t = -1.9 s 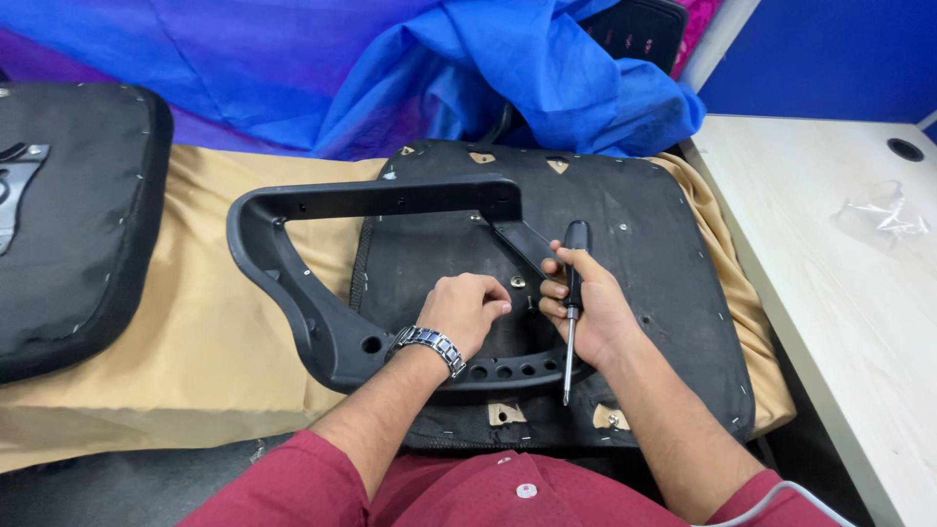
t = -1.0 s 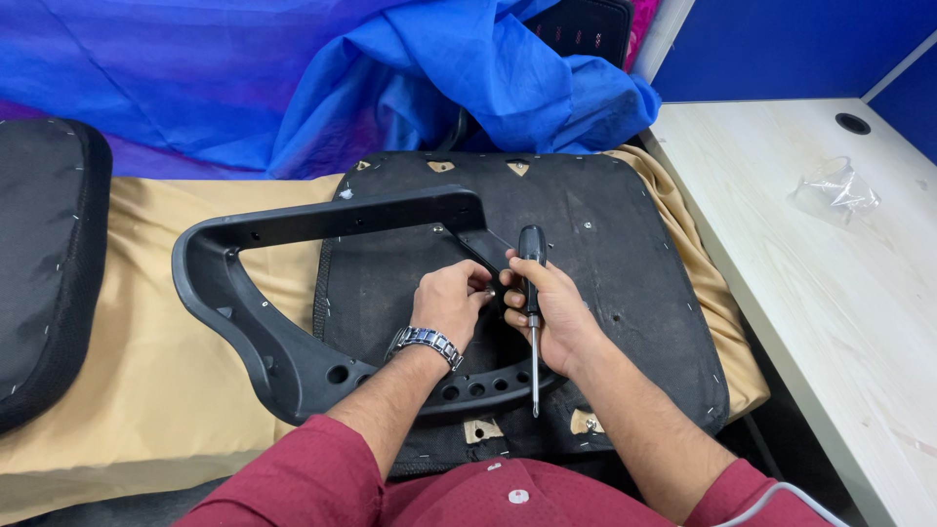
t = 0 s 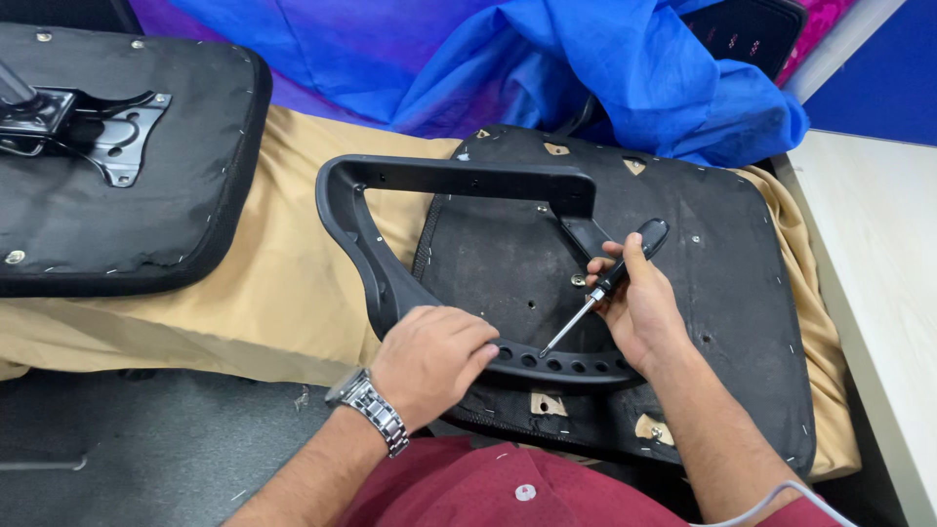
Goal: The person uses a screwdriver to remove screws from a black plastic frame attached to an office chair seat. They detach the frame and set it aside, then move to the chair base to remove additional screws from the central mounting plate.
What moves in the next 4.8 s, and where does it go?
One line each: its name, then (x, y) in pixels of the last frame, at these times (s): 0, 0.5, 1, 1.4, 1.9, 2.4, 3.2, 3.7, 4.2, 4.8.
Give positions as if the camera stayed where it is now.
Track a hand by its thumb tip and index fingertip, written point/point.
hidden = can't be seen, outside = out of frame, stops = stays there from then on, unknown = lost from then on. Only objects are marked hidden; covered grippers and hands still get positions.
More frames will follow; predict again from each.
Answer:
black plastic armrest frame: (480, 180) (483, 190) (499, 201) (505, 213) (528, 217) (523, 223) (565, 218) stops
black-handled screwdriver: (606, 284) (609, 289) (609, 289) (608, 301) (553, 248) (493, 226) (478, 224) (470, 222) (470, 221) (477, 221)
left hand: (490, 353)/(489, 340) (375, 272)/(361, 243) (379, 256)/(395, 269) (385, 260)/(397, 273) (418, 272)/(427, 287) (428, 276)/(428, 312) (441, 273)/(462, 260) (451, 268)/(457, 264) (445, 268)/(456, 254) (433, 262)/(454, 253)
right hand: (638, 239)/(604, 251) (637, 244)/(603, 258) (640, 245)/(608, 260) (635, 254)/(607, 266) (560, 228)/(569, 219) (470, 221)/(495, 191) (452, 231)/(474, 193) (441, 236)/(459, 186) (440, 235)/(460, 188) (448, 230)/(469, 188)

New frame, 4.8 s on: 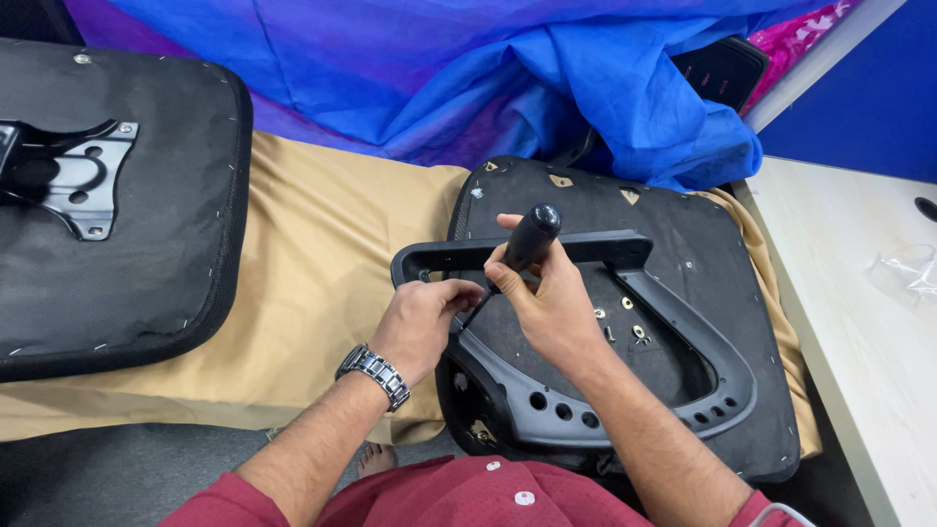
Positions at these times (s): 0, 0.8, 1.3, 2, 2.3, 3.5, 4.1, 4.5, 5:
black-handled screwdriver: (515, 259) (491, 258) (482, 256) (488, 251) (486, 246) (499, 245) (495, 246) (485, 246) (484, 249)
left hand: (459, 299)/(479, 288) (477, 306)/(478, 301) (471, 309)/(469, 295) (480, 305)/(473, 295) (475, 304)/(470, 299) (467, 295)/(475, 288) (467, 297)/(473, 287) (467, 299)/(472, 293) (468, 306)/(472, 297)
right hand: (487, 270)/(501, 224) (469, 287)/(491, 243) (465, 287)/(472, 257) (465, 282)/(478, 252) (476, 277)/(474, 240) (487, 264)/(497, 219) (483, 267)/(492, 220) (468, 282)/(483, 240) (475, 281)/(471, 240)

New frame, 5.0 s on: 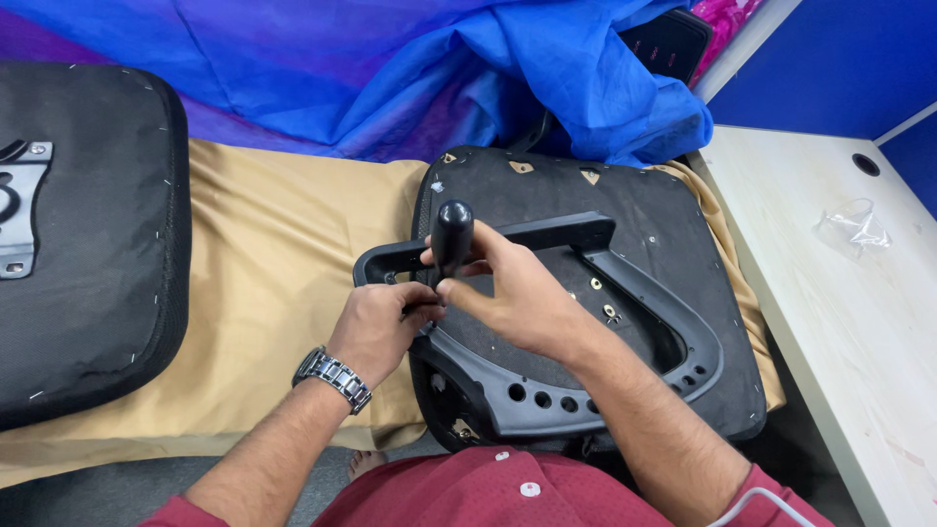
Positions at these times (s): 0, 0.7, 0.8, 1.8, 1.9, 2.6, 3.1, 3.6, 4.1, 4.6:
black-handled screwdriver: (448, 252) (455, 251) (455, 251) (458, 253) (455, 252) (461, 248) (459, 250) (457, 256) (466, 255) (469, 256)
left hand: (437, 308)/(439, 298) (444, 308)/(436, 299) (445, 307)/(434, 298) (452, 312)/(427, 303) (452, 311)/(436, 288) (443, 305)/(434, 300) (445, 304)/(432, 299) (449, 309)/(439, 300) (454, 314)/(442, 295) (458, 316)/(437, 301)

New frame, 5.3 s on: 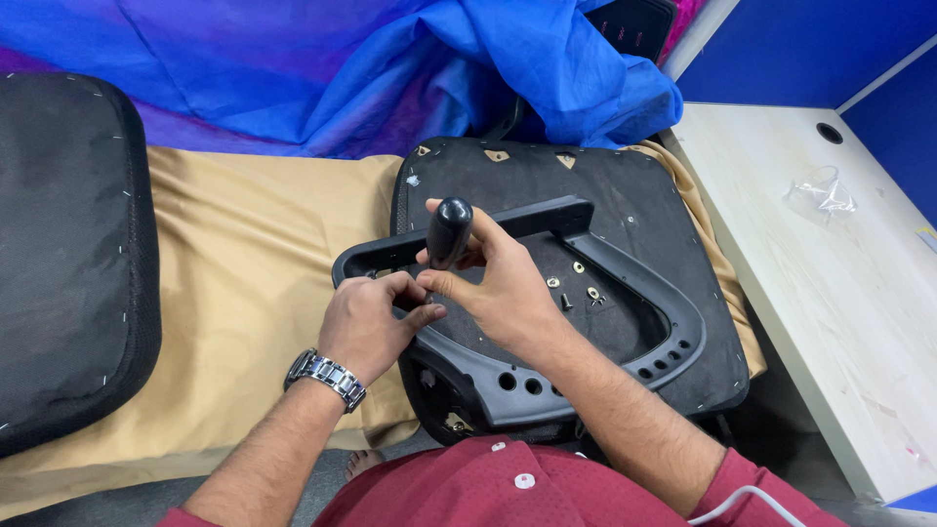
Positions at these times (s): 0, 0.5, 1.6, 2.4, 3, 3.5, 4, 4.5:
right hand: (419, 280)/(428, 206) (418, 295)/(421, 221) (426, 277)/(437, 235) (411, 280)/(423, 224) (411, 285)/(421, 248) (416, 282)/(427, 240) (415, 284)/(432, 238) (413, 284)/(422, 240)

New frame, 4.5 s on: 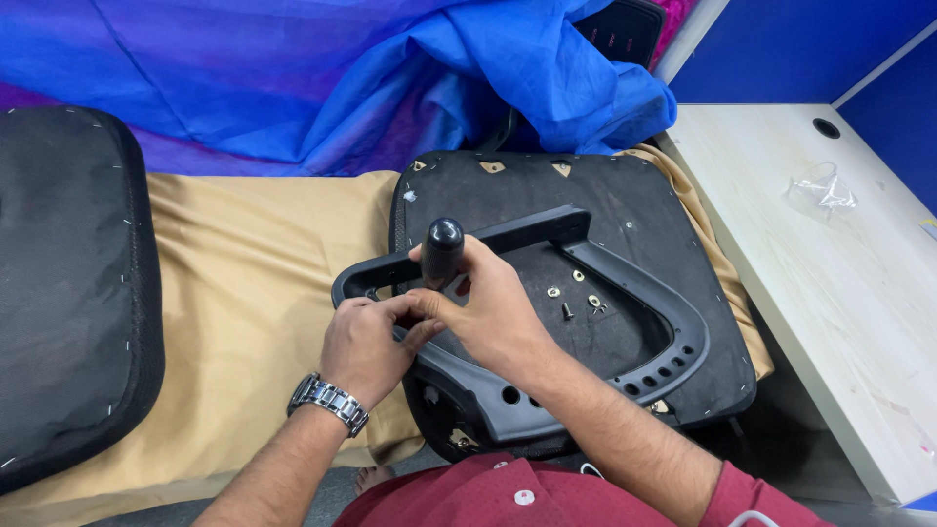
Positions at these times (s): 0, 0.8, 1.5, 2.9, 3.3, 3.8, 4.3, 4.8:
black-handled screwdriver: (438, 265) (446, 258) (443, 263) (431, 256) (440, 254) (450, 254) (452, 268) (405, 267)
left hand: (439, 327)/(424, 310) (433, 322)/(426, 315) (434, 326)/(415, 313) (423, 316)/(412, 311) (432, 321)/(422, 307) (434, 318)/(423, 306) (439, 319)/(422, 302) (423, 318)/(427, 302)
right hand: (412, 300)/(419, 256) (435, 293)/(428, 242) (412, 299)/(422, 263) (410, 297)/(416, 247) (432, 290)/(424, 248) (434, 287)/(431, 240) (410, 305)/(416, 242) (408, 303)/(413, 252)

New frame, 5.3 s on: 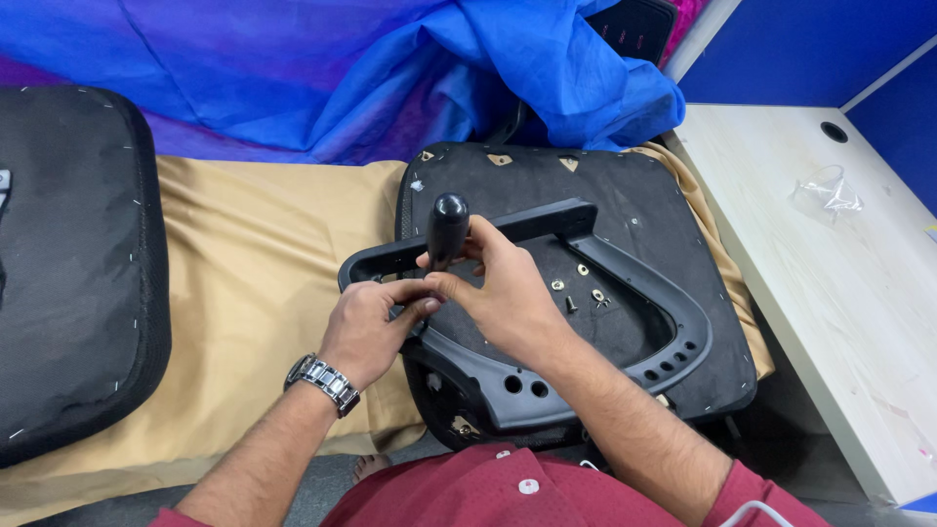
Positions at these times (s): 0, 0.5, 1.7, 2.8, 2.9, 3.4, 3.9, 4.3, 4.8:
black plastic armrest frame: (512, 225) (513, 226) (514, 222) (491, 233) (489, 231) (493, 226) stops
black-handled screwdriver: (444, 244) (444, 241) (458, 243) (514, 254) (507, 261) (479, 280) (478, 282) (458, 298) (444, 315)
left hand: (437, 304)/(437, 291) (436, 301)/(437, 288) (429, 297)/(429, 286) (414, 333)/(417, 330) (416, 330)/(421, 330) (410, 310)/(419, 330) (412, 316)/(419, 331) (412, 317)/(420, 328) (427, 330)/(423, 321)
right hand: (428, 277)/(434, 238) (429, 272)/(436, 228) (428, 273)/(435, 236) (483, 262)/(493, 237) (475, 275)/(486, 245) (450, 302)/(460, 272) (448, 306)/(456, 273) (436, 327)/(435, 278) (412, 338)/(422, 307)

